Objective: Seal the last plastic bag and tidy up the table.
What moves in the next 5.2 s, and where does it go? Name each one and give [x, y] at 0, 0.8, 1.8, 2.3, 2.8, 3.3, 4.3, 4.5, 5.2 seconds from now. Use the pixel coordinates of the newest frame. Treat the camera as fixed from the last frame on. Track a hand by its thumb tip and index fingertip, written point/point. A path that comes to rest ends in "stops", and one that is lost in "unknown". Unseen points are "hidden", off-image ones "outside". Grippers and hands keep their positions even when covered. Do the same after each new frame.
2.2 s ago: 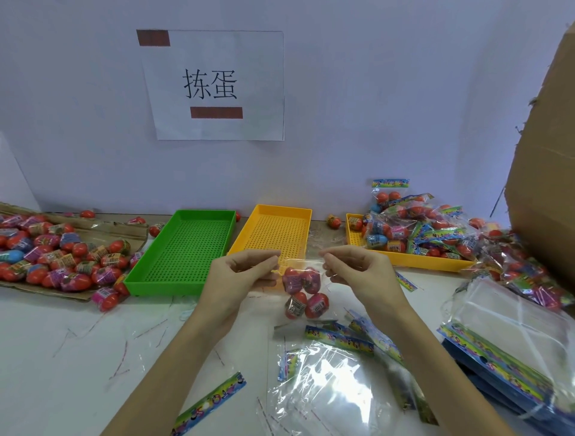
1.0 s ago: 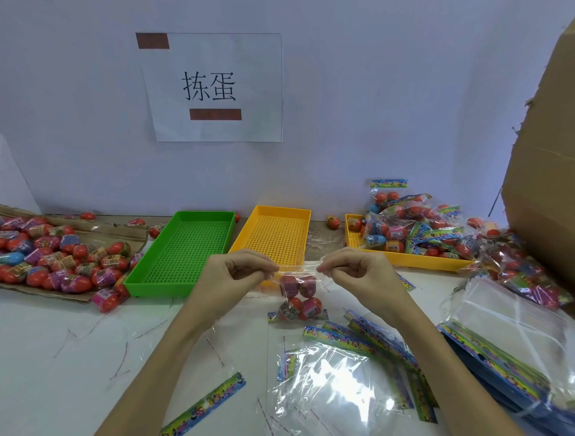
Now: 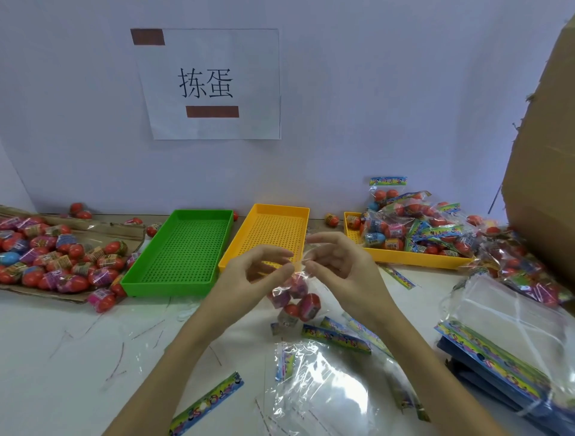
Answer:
clear bag of four red and pink toy eggs: [295, 298] [300, 287] [292, 253] [295, 285] [297, 270] [283, 277] [424, 196] stops
clear plastic bag with colorful header: hidden hidden hidden hidden hidden hidden [334, 359] [334, 363] [303, 269]
left hand: [291, 267]/[292, 260] [276, 255]/[273, 266] [269, 250]/[271, 255] [296, 265]/[290, 254] [273, 247]/[269, 258] [266, 241]/[259, 253] [329, 342]/[335, 315] [325, 402]/[358, 361] [286, 255]/[299, 290]
right hand: [308, 265]/[309, 240] [316, 257]/[317, 261] [314, 247]/[298, 254] [296, 276]/[300, 258] [327, 243]/[319, 248] [309, 257]/[304, 264] [370, 236]/[376, 229] [352, 245]/[344, 239] [313, 258]/[309, 250]

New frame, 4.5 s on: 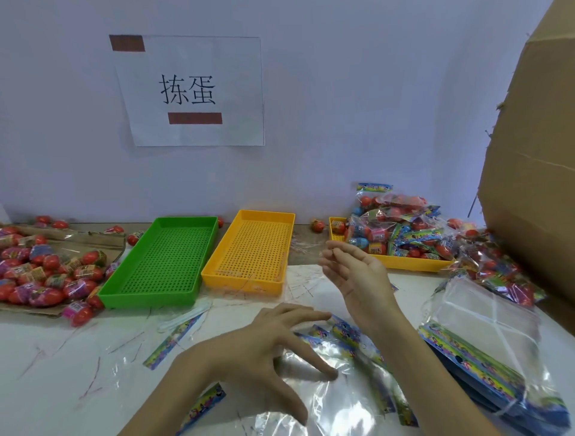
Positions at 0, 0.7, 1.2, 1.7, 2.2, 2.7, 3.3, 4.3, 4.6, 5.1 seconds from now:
clear plastic bag with colorful header: [316, 370] [285, 276] [280, 293] [273, 298] [281, 285] [274, 305] [274, 308] [268, 312] [269, 317] [274, 301]
left hand: [308, 411]/[340, 368] [269, 262]/[281, 297] [282, 270]/[279, 267] [272, 274]/[277, 279] [277, 283]/[274, 277] [283, 279]/[277, 271] [275, 272]/[271, 271] [280, 276]/[274, 277] [283, 278]/[280, 280] [297, 314]/[283, 277]
right hand: [335, 251]/[327, 245] [296, 264]/[291, 257] [302, 264]/[300, 269] [298, 254]/[299, 239] [290, 252]/[276, 260] [300, 265]/[292, 256] [282, 272]/[283, 258] [281, 273]/[272, 280] [279, 294]/[280, 294] [283, 285]/[283, 281]

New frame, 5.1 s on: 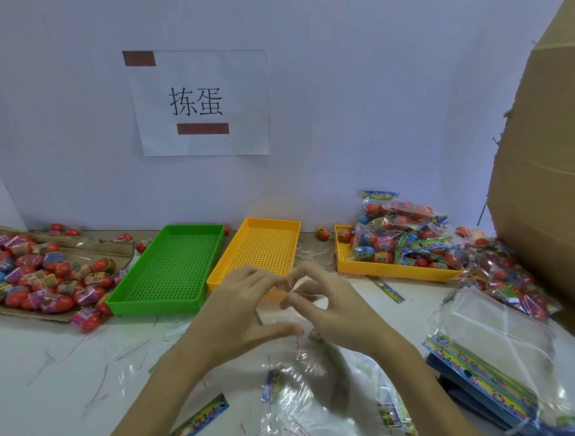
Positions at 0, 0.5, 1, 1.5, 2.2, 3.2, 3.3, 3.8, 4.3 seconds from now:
clear plastic bag with colorful header: [279, 310] [277, 319] [266, 309] [269, 312] [273, 322] [265, 321] [264, 322] [263, 304] [262, 302]
red toy egg with orange wrapper: [344, 236] [344, 236] [344, 236] [322, 248] [282, 271] [264, 297] [264, 296] [253, 318] [255, 317]
left hand: [301, 324]/[288, 286] [290, 315]/[286, 305] [281, 295]/[277, 290] [289, 301]/[283, 294] [291, 300]/[287, 286] [288, 300]/[287, 295] [286, 299]/[286, 300] [277, 285]/[266, 280] [277, 284]/[271, 276]
right hand: [287, 294]/[287, 290] [310, 262]/[298, 279] [344, 252]/[343, 224] [351, 235]/[347, 228] [285, 276]/[288, 256] [275, 296]/[268, 297] [276, 295]/[270, 295] [322, 266]/[310, 266] [375, 261]/[375, 241]

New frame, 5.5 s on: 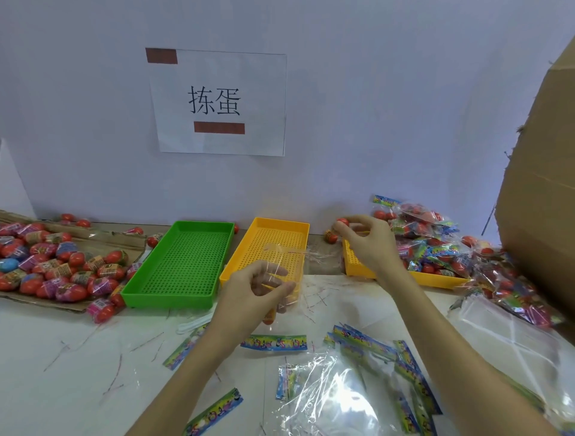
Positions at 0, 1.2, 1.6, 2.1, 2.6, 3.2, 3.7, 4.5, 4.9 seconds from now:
clear plastic bag with colorful header: [278, 299] [284, 310] [283, 315] [282, 317] [282, 318] [297, 316] [292, 304] stops
red toy egg with orange wrapper: [269, 315] hidden hidden [272, 319] [272, 321] [287, 305] [285, 294] [294, 291] [293, 296]
red toy egg with printed wrapper: [341, 225] [295, 274] [301, 281] [296, 305] [300, 304] [314, 300] [307, 293] [316, 294] [315, 304]
left hand: [290, 283]/[284, 275] [306, 297]/[299, 282] [305, 296]/[298, 276] [298, 286]/[295, 274] [300, 289]/[295, 273] [298, 328]/[302, 287] [281, 317]/[298, 279] [301, 317]/[301, 279] [298, 322]/[307, 279]
right hand: [337, 222]/[337, 220] [298, 278]/[300, 262] [309, 281]/[296, 268] [299, 294]/[294, 285] [304, 291]/[298, 285] [323, 282]/[324, 288] [313, 286]/[317, 280] [316, 291]/[311, 282] [317, 291]/[318, 292]

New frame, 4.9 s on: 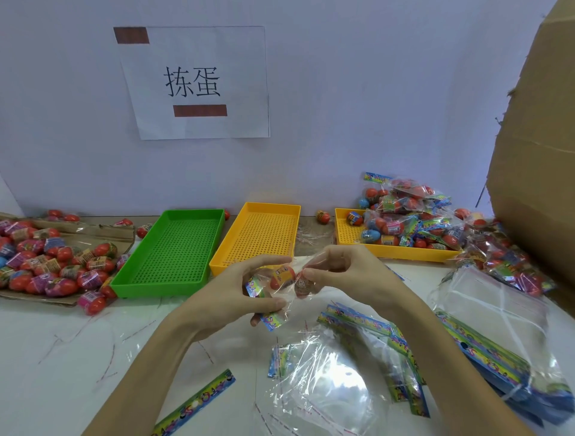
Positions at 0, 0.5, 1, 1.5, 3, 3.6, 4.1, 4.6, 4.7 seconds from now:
clear plastic bag with colorful header: [281, 288] [281, 288] [277, 284] [279, 279] [282, 292] [272, 271] [277, 274] stops
red toy egg with orange wrapper: [281, 277] [273, 282] [267, 279] [271, 277] [265, 287] [258, 278] stops
red toy egg with printed wrapper: [304, 284] [300, 284] [299, 279] [292, 265] [286, 305] [281, 291] [280, 294] stops
red toy egg with yellow wrapper: [323, 217] [323, 217] [323, 217] [323, 217] [323, 217] [323, 217] [322, 217] [322, 197] [313, 209]
left hand: [287, 302]/[294, 260] [293, 303]/[293, 263] [294, 286]/[288, 260] [280, 265]/[289, 256] [300, 288]/[296, 279] [291, 278]/[279, 263] [293, 278]/[280, 268] [290, 273]/[276, 268] [291, 273]/[276, 267]
right hand: [305, 271]/[306, 272] [306, 266]/[300, 274] [304, 264]/[292, 266] [305, 265]/[301, 256] [302, 260]/[291, 271] [336, 216]/[330, 207] [324, 225]/[318, 209] [327, 200]/[325, 190] [319, 215]/[317, 199]

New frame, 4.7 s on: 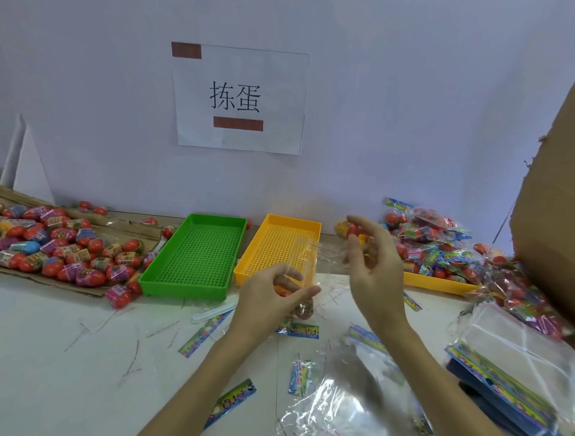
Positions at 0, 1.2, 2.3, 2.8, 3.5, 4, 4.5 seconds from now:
red toy egg with orange wrapper: [283, 289] [293, 318] [290, 306] [289, 308] [291, 310] hidden hidden
red toy egg with yellow wrapper: [347, 229] [294, 285] [291, 282] [291, 284] [292, 284] [298, 288] [298, 291]
red toy egg with blue wrapper: [381, 242] [381, 242] hidden hidden [349, 236] [328, 260] [324, 266]
left hand: [320, 289]/[302, 282] [319, 278]/[312, 286] [308, 278]/[303, 269] [308, 279]/[305, 265] [309, 281]/[306, 266] [316, 290]/[311, 267] [320, 292]/[315, 265]
right hand: [352, 236]/[351, 220] [312, 281]/[306, 276] [363, 230]/[349, 231] [370, 247]/[371, 236] [340, 243]/[354, 226] [327, 268]/[318, 249] [326, 276]/[316, 254]

